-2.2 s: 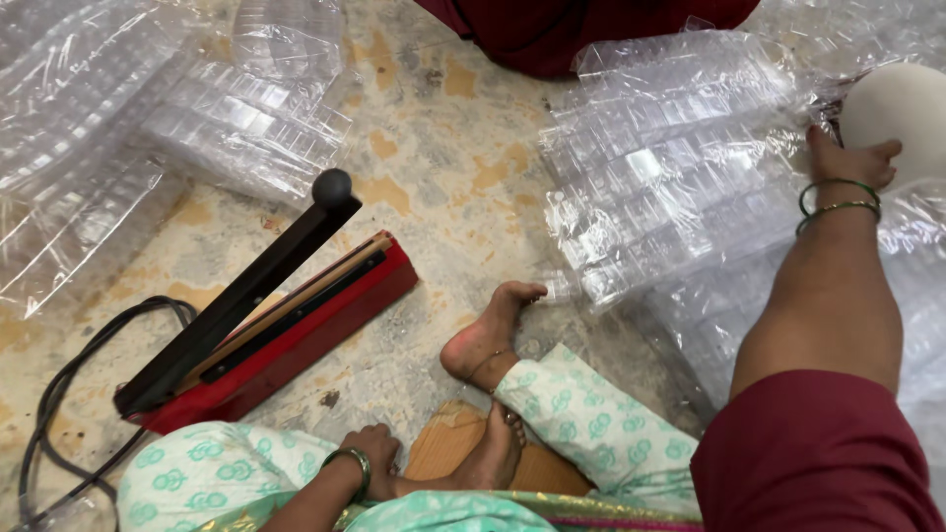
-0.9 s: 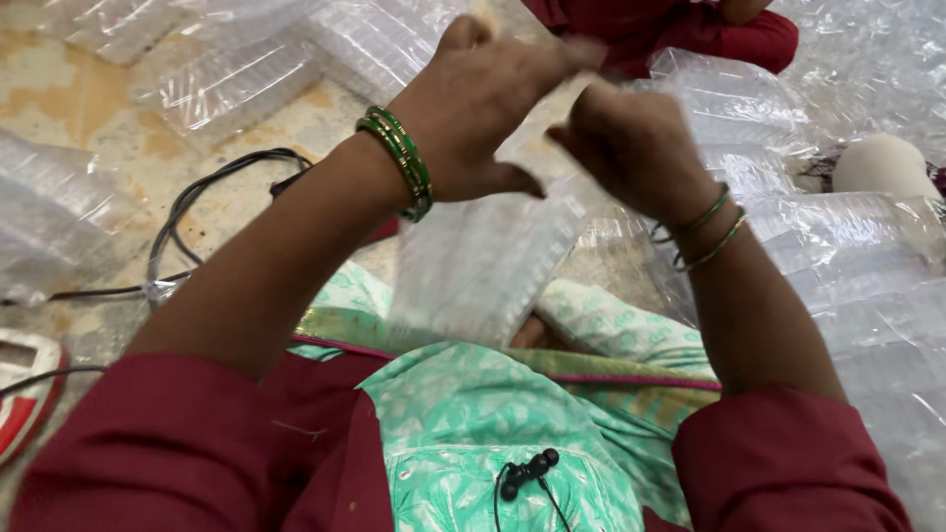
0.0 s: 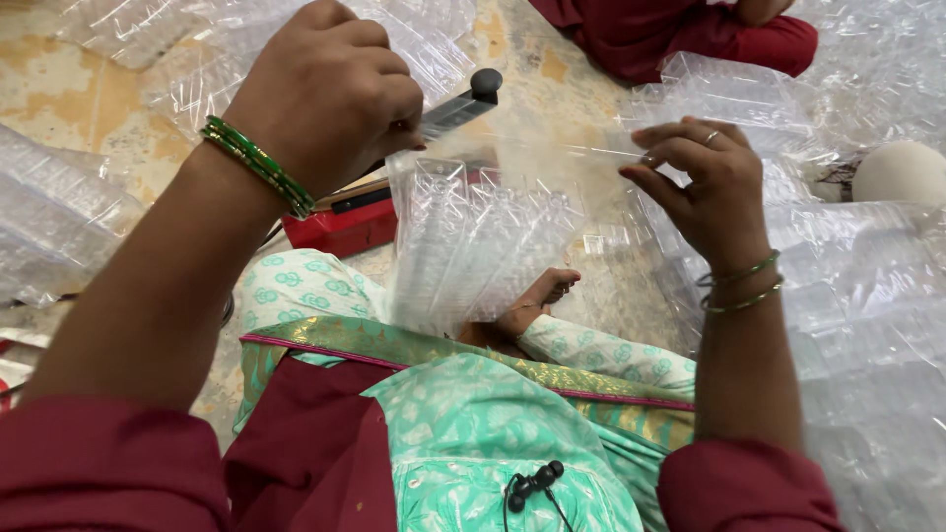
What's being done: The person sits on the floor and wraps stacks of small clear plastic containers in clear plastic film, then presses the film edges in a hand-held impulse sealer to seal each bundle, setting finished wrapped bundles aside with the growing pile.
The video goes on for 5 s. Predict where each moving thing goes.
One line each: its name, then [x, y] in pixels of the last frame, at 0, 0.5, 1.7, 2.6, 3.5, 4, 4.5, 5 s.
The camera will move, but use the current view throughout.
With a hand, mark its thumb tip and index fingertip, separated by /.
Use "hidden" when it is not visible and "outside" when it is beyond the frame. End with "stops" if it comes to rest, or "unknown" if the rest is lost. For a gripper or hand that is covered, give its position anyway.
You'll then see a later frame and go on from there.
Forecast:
red and black impulse sealer: [370, 199] [370, 199] [370, 199] [370, 199] [370, 199] [370, 199] [402, 211] [384, 238]
film-wrapped bundle of clear containers: [476, 244] [455, 223] [553, 206] [540, 249] [455, 278] [463, 284] [473, 291] [460, 303]
left hand: [412, 146]/[389, 132] [357, 161]/[329, 150] [549, 135]/[561, 136] [516, 111]/[499, 108] [365, 177]/[350, 180] [389, 170]/[375, 169] [397, 182]/[388, 184] [379, 201]/[376, 205]
right hand: [621, 170]/[646, 166] [580, 163]/[602, 168] [497, 308]/[519, 263] [576, 320]/[568, 306] [527, 314]/[514, 317] [538, 293]/[550, 285] [490, 92]/[503, 117] [490, 151]/[487, 167]

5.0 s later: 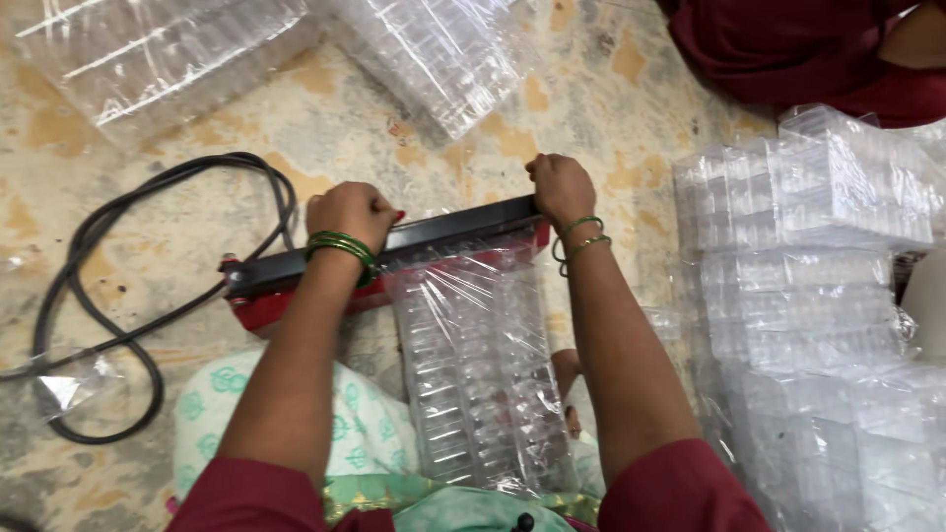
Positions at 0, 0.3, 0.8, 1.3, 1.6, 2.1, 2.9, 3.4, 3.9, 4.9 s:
film-wrapped bundle of clear containers: [476, 366] [470, 364] [479, 369] [479, 362] [481, 337] [481, 317] [681, 246] outside outside outside
left hand: [392, 211]/[386, 215] [382, 210]/[372, 213] [388, 213]/[375, 215] [396, 209]/[380, 214] [407, 185]/[390, 187] [449, 303]/[400, 259] [581, 299]/[562, 234] [472, 307]/[451, 283] [495, 320]/[479, 300] [527, 398]/[512, 401]
right hand: [542, 159]/[532, 172] [527, 152]/[519, 171] [525, 152]/[524, 172] [524, 148]/[530, 170] [551, 154]/[572, 146] [542, 379]/[564, 359] [599, 398]/[608, 340] outside outside [776, 220]/[797, 237]

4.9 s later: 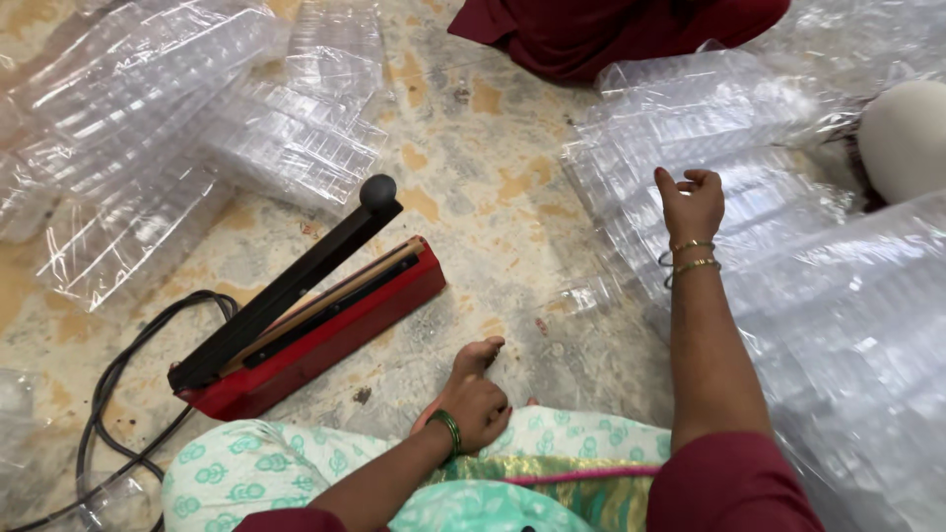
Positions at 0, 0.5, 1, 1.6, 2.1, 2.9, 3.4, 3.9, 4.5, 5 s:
film-wrapped bundle of clear containers: [702, 133] [689, 136] [694, 160] [682, 159] [684, 132] [448, 408] [434, 467] [476, 443] [488, 350] [511, 299]
left hand: [505, 413]/[492, 420] [503, 416]/[492, 424] [503, 414]/[493, 421] [504, 420]/[496, 426] [508, 415]/[500, 424] [480, 327]/[478, 203] [335, 418]/[292, 414] [425, 377]/[411, 301] [503, 309]/[525, 290] [445, 139]/[430, 143]
right hand: [656, 168]/[688, 173] [654, 154]/[656, 175] [637, 201]/[652, 208] [811, 100]/[851, 120] [849, 5]/[826, 21] [512, 294]/[523, 299] [570, 414]/[591, 400] [617, 428]/[644, 417] [465, 397]/[466, 366] [565, 338]/[564, 313]

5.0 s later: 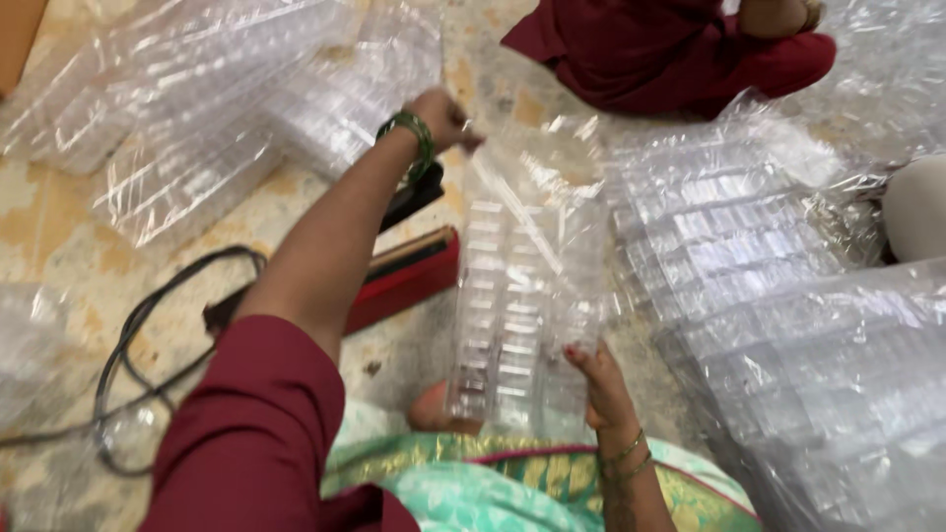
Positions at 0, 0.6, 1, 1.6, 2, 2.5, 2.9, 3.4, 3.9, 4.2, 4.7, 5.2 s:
red and black impulse sealer: [377, 273] [377, 273] [377, 273] [377, 273] [371, 283] [367, 295] [364, 294] [361, 293] [365, 282] [355, 276] [340, 285] [340, 285]
film-wrapped bundle of clear containers: [525, 303] [444, 356] [435, 346] [449, 355] [469, 369] [465, 387] [462, 388] [464, 387] [471, 371] [466, 353] [450, 340] [488, 327]
left hand: [487, 142]/[471, 144] [326, 245]/[326, 246] [330, 238]/[321, 240] [348, 235]/[335, 239] [361, 247]/[347, 257] [357, 265]/[347, 274] [354, 264]/[344, 274] [353, 263]/[346, 274] [361, 247]/[353, 253] [359, 227]/[348, 236] [428, 346]/[390, 336] [429, 389]/[407, 328]
right hand: [570, 350]/[571, 326] [505, 364]/[493, 348] [497, 365]/[491, 346] [468, 153]/[482, 152] [448, 177]/[459, 194] [459, 200]/[462, 220] [454, 201]/[464, 217] [454, 200]/[467, 217] [445, 178]/[473, 189] [483, 312]/[510, 288] [483, 393]/[496, 381] [514, 445]/[533, 374]

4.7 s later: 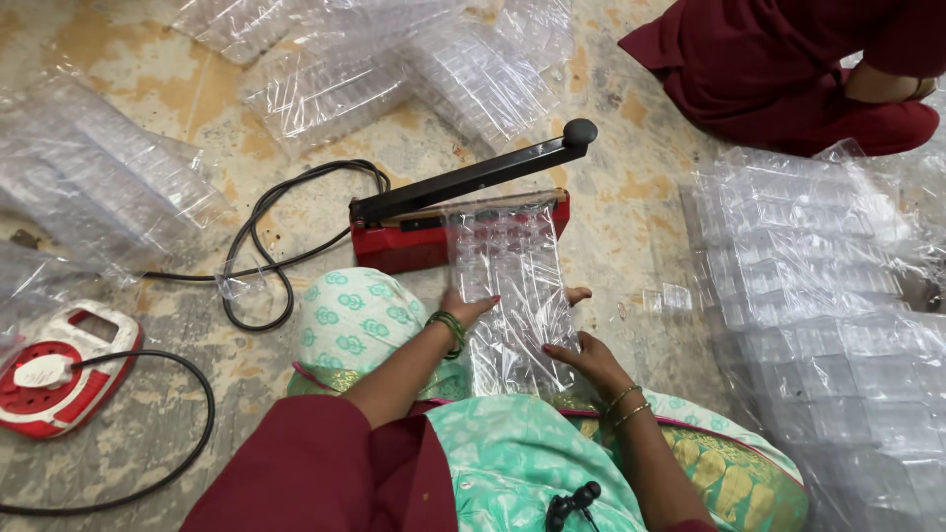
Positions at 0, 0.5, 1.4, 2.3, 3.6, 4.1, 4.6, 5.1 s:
film-wrapped bundle of clear containers: [510, 303] [558, 295] outside outside stops
film-wrapped bundle of clear containers: hidden hidden hidden [835, 311] [785, 279] [840, 213] [590, 305] [607, 338]
left hand: [504, 298]/[462, 283] [518, 328]/[502, 272] [493, 261]/[499, 260] [483, 307]/[482, 298] [566, 378]/[555, 383] [576, 367]/[566, 362] [559, 249]/[537, 195] [603, 276]/[604, 225]
right hand: [549, 350]/[556, 345] [571, 401]/[597, 345] outside [739, 288]/[731, 276] [903, 280]/[891, 294] [927, 193]/[903, 213] [634, 251]/[644, 292] [553, 315]/[576, 349]

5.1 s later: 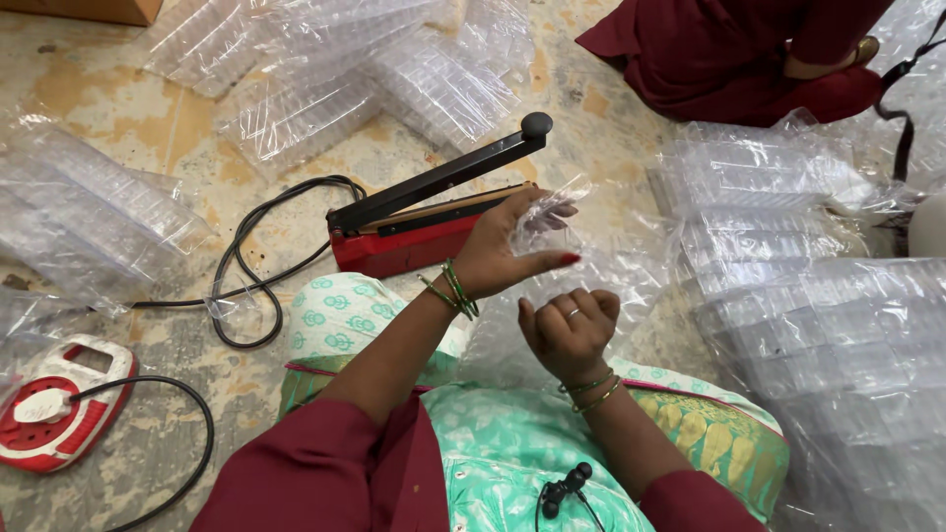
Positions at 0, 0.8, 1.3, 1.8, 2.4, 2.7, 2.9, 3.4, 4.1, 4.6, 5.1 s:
red and black impulse sealer: [429, 219] [429, 219] [429, 219] [429, 219] [429, 219] [429, 219] [429, 219] [429, 219] [442, 233] stops
film-wrapped bundle of clear containers: [562, 303] [572, 328] [550, 317] [612, 253] [533, 282] [511, 289] [514, 294] [508, 297] [513, 308] stops
left hand: [563, 252]/[560, 206] [525, 327]/[547, 256] [505, 230]/[512, 229] [585, 108]/[570, 104] [468, 180]/[454, 177] [435, 190]/[429, 190] [431, 191]/[426, 191] [450, 187]/[441, 187] [454, 210]/[442, 213] stops
right hand: [523, 296]/[547, 324] [724, 269]/[708, 270] [551, 392]/[569, 330] [643, 297]/[646, 272] [572, 301]/[569, 292] [557, 304]/[547, 293] [556, 301]/[545, 291] [590, 160]/[589, 163] [536, 154]/[542, 166] stops

